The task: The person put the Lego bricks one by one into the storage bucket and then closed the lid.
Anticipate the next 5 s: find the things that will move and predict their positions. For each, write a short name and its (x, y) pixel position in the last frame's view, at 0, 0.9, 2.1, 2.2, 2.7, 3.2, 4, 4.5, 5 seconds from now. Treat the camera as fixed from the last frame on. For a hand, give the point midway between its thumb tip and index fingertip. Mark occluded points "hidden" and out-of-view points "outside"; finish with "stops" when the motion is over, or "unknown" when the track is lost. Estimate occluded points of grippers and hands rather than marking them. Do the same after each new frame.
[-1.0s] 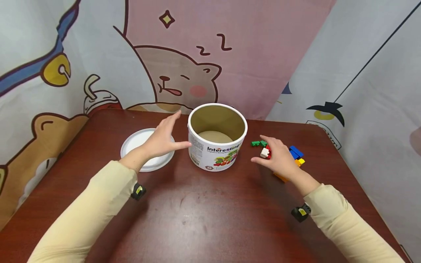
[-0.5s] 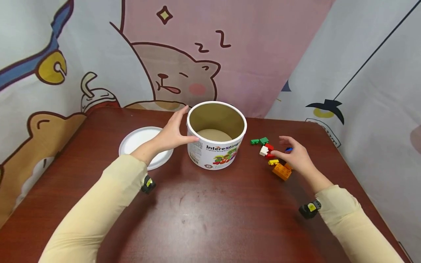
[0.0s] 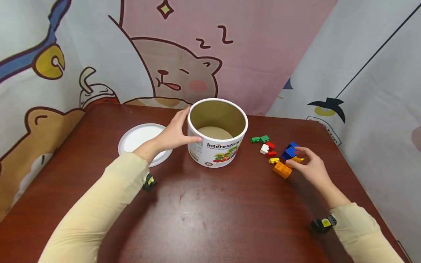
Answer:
orange Lego brick: (295, 160) (292, 161) (292, 153) (290, 151) (278, 131) (252, 116) (223, 136) hidden hidden
right hand: (296, 154) (298, 161) (300, 149) (299, 146) (286, 126) (258, 112) (237, 111) (262, 119) (285, 144)

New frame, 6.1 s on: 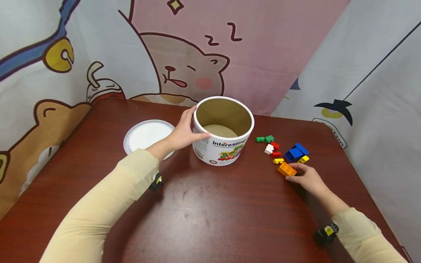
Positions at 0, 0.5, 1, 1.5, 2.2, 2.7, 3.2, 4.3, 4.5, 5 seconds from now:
orange Lego brick: (287, 170) (288, 162) (285, 144) (273, 123) (239, 114) (224, 132) stops
right hand: (291, 171) (294, 162) (289, 144) (277, 124) (245, 114) (254, 107) (302, 132) (311, 160) (310, 159) (310, 151)

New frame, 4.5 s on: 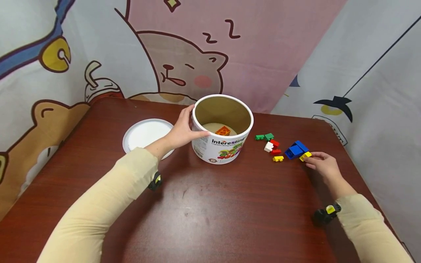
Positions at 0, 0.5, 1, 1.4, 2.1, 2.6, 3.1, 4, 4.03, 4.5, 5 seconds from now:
yellow Lego brick: (305, 156) (305, 149) (297, 136) (282, 125) (243, 111) (228, 135) stops
right hand: (311, 157) (310, 148) (303, 135) (286, 124) (248, 111) (260, 109) (285, 144) (282, 160) (281, 160) (279, 162) (282, 157)

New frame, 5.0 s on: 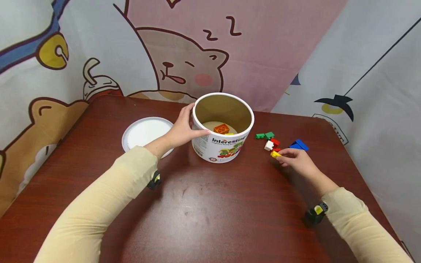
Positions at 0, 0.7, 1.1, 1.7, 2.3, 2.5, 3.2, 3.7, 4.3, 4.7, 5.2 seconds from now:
yellow Lego brick: (275, 154) (280, 137) (274, 119) (244, 112) hidden hidden hidden hidden hidden hidden hidden
right hand: (283, 156) (287, 136) (281, 119) (250, 112) (248, 104) (271, 106) (316, 137) (313, 146) (309, 146) (313, 147) (318, 137)

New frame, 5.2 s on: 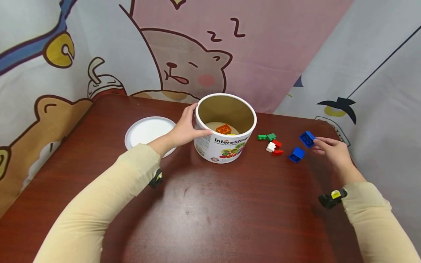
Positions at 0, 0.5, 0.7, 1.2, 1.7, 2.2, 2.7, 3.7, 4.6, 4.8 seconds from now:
blue Lego brick: (308, 139) (295, 127) (288, 122) (266, 112) (239, 112) (214, 130) hidden hidden hidden hidden
blue Lego brick: (297, 155) (297, 155) (297, 155) (297, 155) (297, 155) (297, 155) (297, 155) (296, 155) (293, 141) (290, 134)
right hand: (320, 139) (308, 126) (302, 121) (278, 110) (253, 109) (272, 108) (302, 131) (302, 153) (300, 139) (296, 131)

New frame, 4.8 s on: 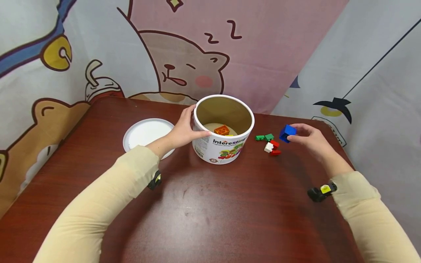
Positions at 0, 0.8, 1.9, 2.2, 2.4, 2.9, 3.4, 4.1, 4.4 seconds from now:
blue Lego brick: (287, 134) (251, 110) (214, 124) (206, 127) hidden hidden hidden hidden hidden
flat red Lego brick: (276, 152) (276, 152) (276, 152) (276, 152) (276, 152) (276, 152) (275, 153) (278, 139) (275, 129)
right hand: (293, 131) (256, 108) (254, 106) (278, 122) (285, 138) (282, 151) (281, 153) (283, 140) (279, 129)

